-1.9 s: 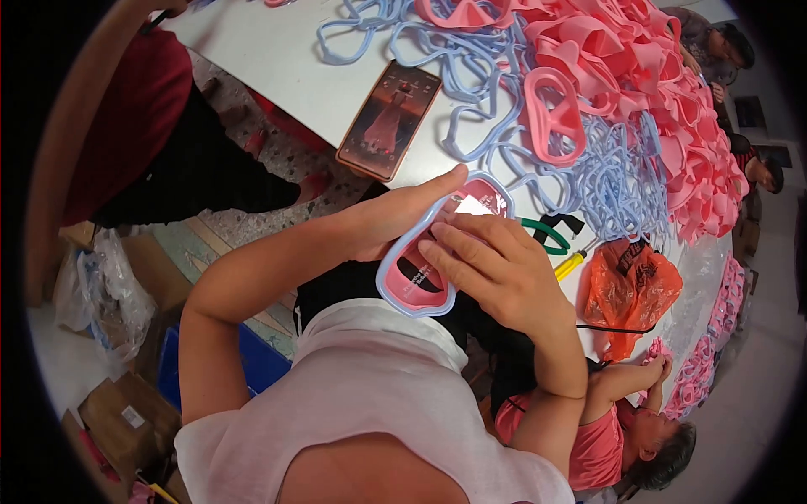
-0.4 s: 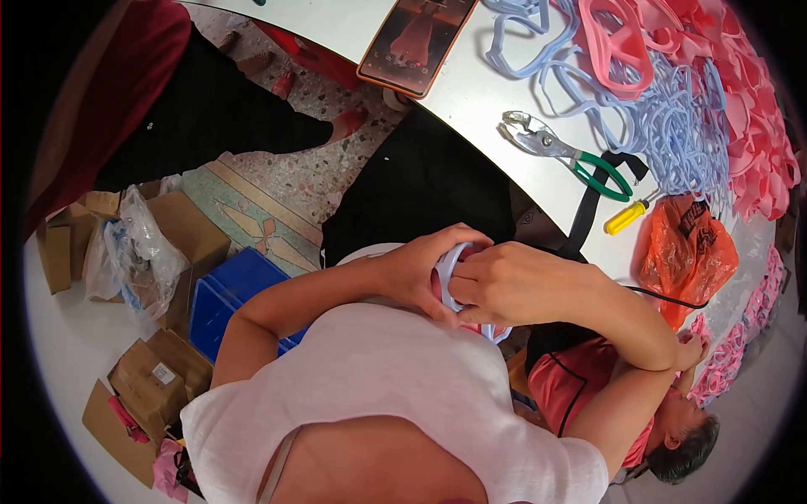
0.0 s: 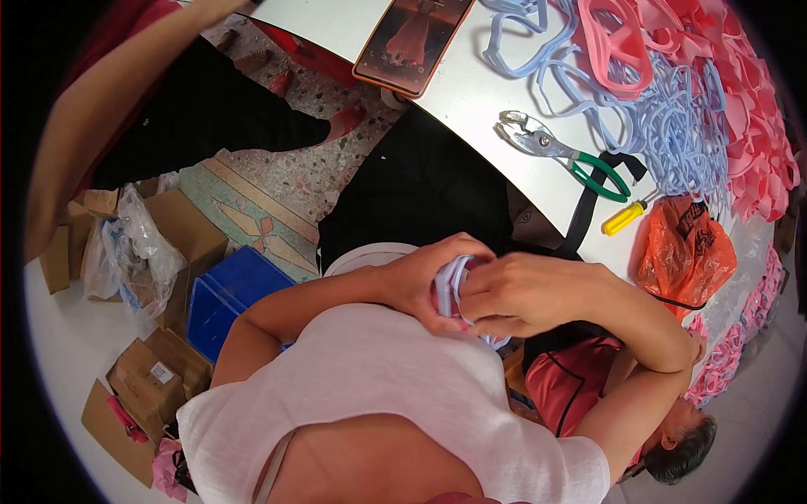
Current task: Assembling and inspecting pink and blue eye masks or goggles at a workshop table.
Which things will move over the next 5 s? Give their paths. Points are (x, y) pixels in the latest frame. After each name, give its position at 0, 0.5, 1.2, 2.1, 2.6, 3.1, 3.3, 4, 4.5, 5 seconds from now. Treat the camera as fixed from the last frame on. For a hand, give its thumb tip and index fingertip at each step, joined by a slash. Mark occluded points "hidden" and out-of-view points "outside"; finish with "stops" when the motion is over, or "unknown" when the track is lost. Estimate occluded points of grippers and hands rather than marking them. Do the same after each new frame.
pink and blue diving mask: (464, 296) (457, 261) (453, 237) (445, 228) (437, 240) (440, 244) (442, 241) (441, 241) (443, 234) (448, 230)
left hand: (454, 332)/(489, 253) (447, 302)/(473, 218) (439, 285)/(456, 191) (412, 228)/(431, 190) (406, 237)/(432, 220) (401, 232)/(430, 218) (405, 230)/(432, 215) (407, 221)/(427, 219) (391, 214)/(416, 214) (395, 207)/(414, 188)
right hand: (481, 335)/(487, 317) (467, 303)/(477, 284) (470, 260)/(465, 191) (459, 260)/(444, 204) (444, 267)/(418, 225) (444, 267)/(415, 224) (448, 267)/(420, 219) (447, 267)/(419, 219) (450, 261)/(447, 192) (464, 245)/(464, 193)

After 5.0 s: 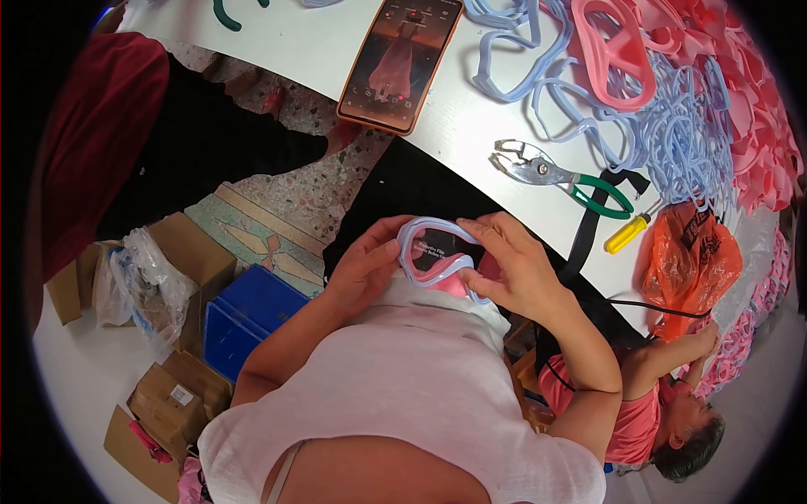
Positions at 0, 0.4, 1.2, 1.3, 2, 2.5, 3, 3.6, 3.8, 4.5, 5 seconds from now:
pink and blue diving mask: (450, 258) (444, 267) (441, 269) (442, 267) (441, 252) (449, 243) (454, 237) (451, 247) (437, 267) stops
left hand: (396, 241)/(414, 215) (434, 311)/(425, 205) (437, 305)/(426, 218) (438, 300)/(426, 217) (436, 294)/(419, 203) (431, 278)/(424, 175) (387, 241)/(413, 168) (379, 236)/(423, 203) (398, 253)/(425, 225) (392, 254)/(419, 247) (399, 260)/(421, 243)
right hand: (466, 273)/(463, 222) (467, 280)/(461, 225) (471, 278)/(466, 260) (470, 277)/(465, 257) (489, 247)/(489, 221) (504, 247)/(503, 223) (509, 250)/(511, 224) (484, 267)/(492, 226) (433, 298)/(431, 233) (433, 298)/(410, 249) (432, 294)/(409, 246)

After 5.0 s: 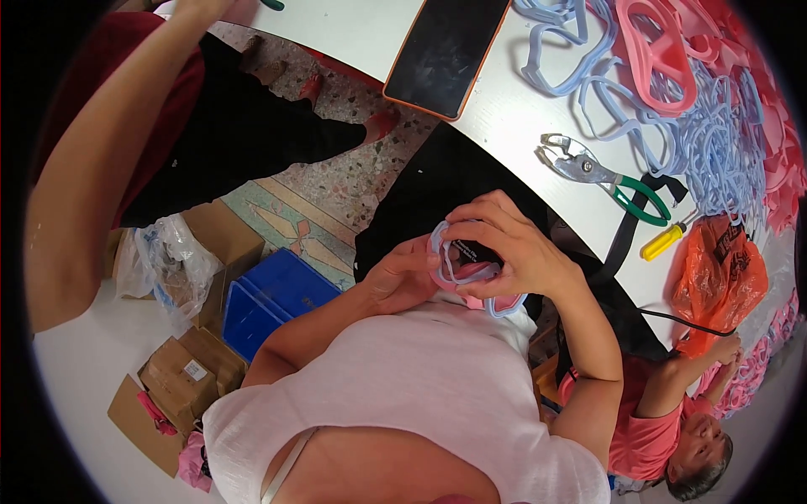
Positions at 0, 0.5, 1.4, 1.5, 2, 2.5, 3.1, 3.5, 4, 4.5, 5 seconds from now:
pink and blue diving mask: (472, 265) (459, 260) (445, 254) (445, 252) (458, 240) (484, 231) (501, 229) (499, 225) (495, 218) (483, 200) (481, 195)
left hand: (436, 249)/(458, 234) (425, 255)/(452, 227) (409, 262)/(429, 224) (411, 267)/(426, 224) (431, 260)/(433, 213) (446, 247)/(458, 191) (468, 233)/(469, 166) (469, 225)/(467, 162) (467, 219)/(465, 160) (438, 218)/(430, 151) (435, 200)/(418, 134)
right hand: (466, 286)/(448, 234) (462, 292)/(446, 255) (464, 285)/(444, 258) (466, 284)/(446, 257) (479, 276)/(459, 248) (497, 263)/(486, 235) (503, 253)/(518, 236) (501, 246)/(519, 234) (496, 240)/(510, 228) (526, 235)/(554, 190) (524, 217)/(531, 186)

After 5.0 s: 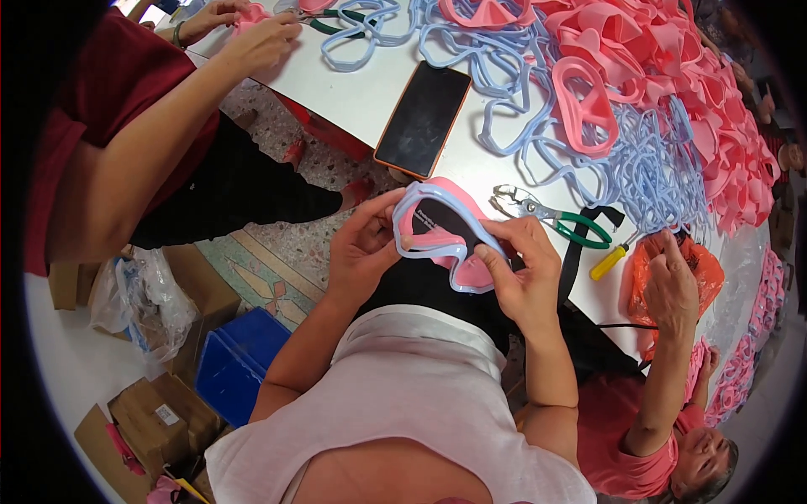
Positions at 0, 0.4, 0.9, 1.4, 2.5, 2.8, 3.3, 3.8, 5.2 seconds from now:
pink and blue diving mask: (449, 234) (446, 232) (433, 225) (447, 232) (449, 256) (445, 269) (435, 284) (438, 282) (460, 278)
left hand: (413, 240)/(400, 188) (402, 221)/(392, 178) (382, 219)/(376, 176) (404, 240)/(394, 193) (438, 260)/(432, 211) (432, 257)/(430, 225) (416, 267)/(418, 249) (425, 280)/(422, 262) (458, 278)/(458, 259)
right hand: (483, 250)/(487, 224) (476, 242)/(481, 210) (473, 261)/(485, 231) (477, 256)/(491, 224) (462, 251)/(467, 211) (456, 255)/(463, 219) (446, 267)/(452, 236) (466, 261)/(470, 248) (491, 263)/(488, 249)

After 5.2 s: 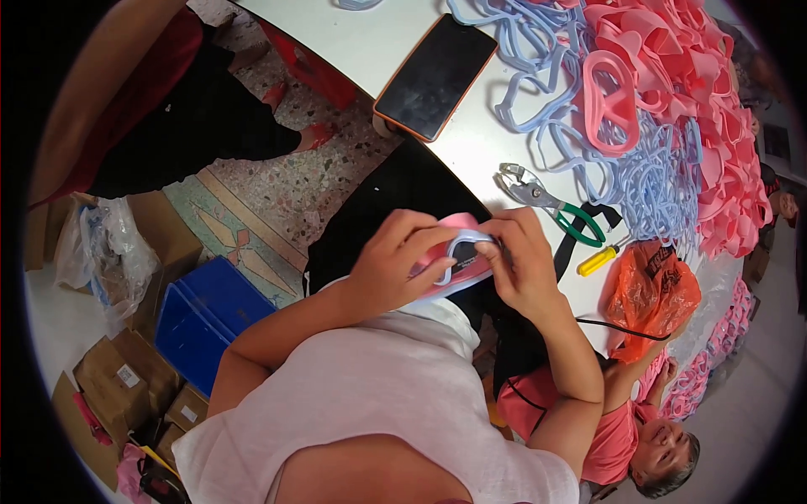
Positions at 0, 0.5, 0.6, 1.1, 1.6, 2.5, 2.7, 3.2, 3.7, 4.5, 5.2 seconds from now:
pink and blue diving mask: (449, 257) (433, 270) (428, 274) (419, 281) (430, 277) (427, 278) (428, 278) (427, 279) (431, 279) (441, 284) (416, 220)
left hand: (447, 256)/(452, 237) (402, 281)/(411, 263) (399, 286)/(409, 270) (403, 292)/(409, 278) (410, 286)/(415, 273) (397, 239)/(414, 247) (395, 235)/(414, 248) (397, 261)/(413, 248) (414, 278)/(423, 251) (426, 299)/(428, 284) (392, 247)/(390, 231)
right hand: (483, 245)/(484, 230) (486, 259)/(493, 245) (467, 275)/(476, 252) (420, 296)/(417, 269) (450, 287)/(450, 256) (459, 286)/(453, 277) (458, 287)/(452, 276) (456, 285)/(450, 275) (456, 285)/(449, 276) (447, 292)/(443, 280) (566, 240)/(577, 198)

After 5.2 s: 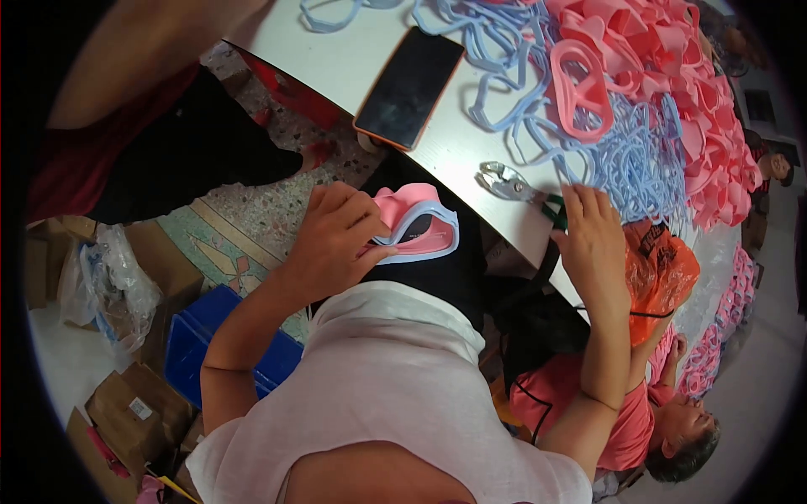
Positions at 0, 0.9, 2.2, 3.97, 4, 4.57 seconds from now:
pink and blue diving mask: (406, 227) (383, 175) (391, 182) (400, 161) (400, 161) (400, 183)
green-handled pliers: (535, 195) (542, 156) (535, 157) (541, 109) (542, 109) (554, 132)
left hand: (386, 256)/(382, 240) (366, 208)/(353, 188) (370, 228)/(357, 201) (398, 196)/(373, 175) (396, 199)/(372, 177) (390, 230)/(367, 199)
right hand: (555, 230)/(560, 188) (586, 177)/(581, 154) (569, 151)/(581, 149) (577, 112)/(582, 96) (578, 112)/(583, 97) (585, 127)/(586, 110)

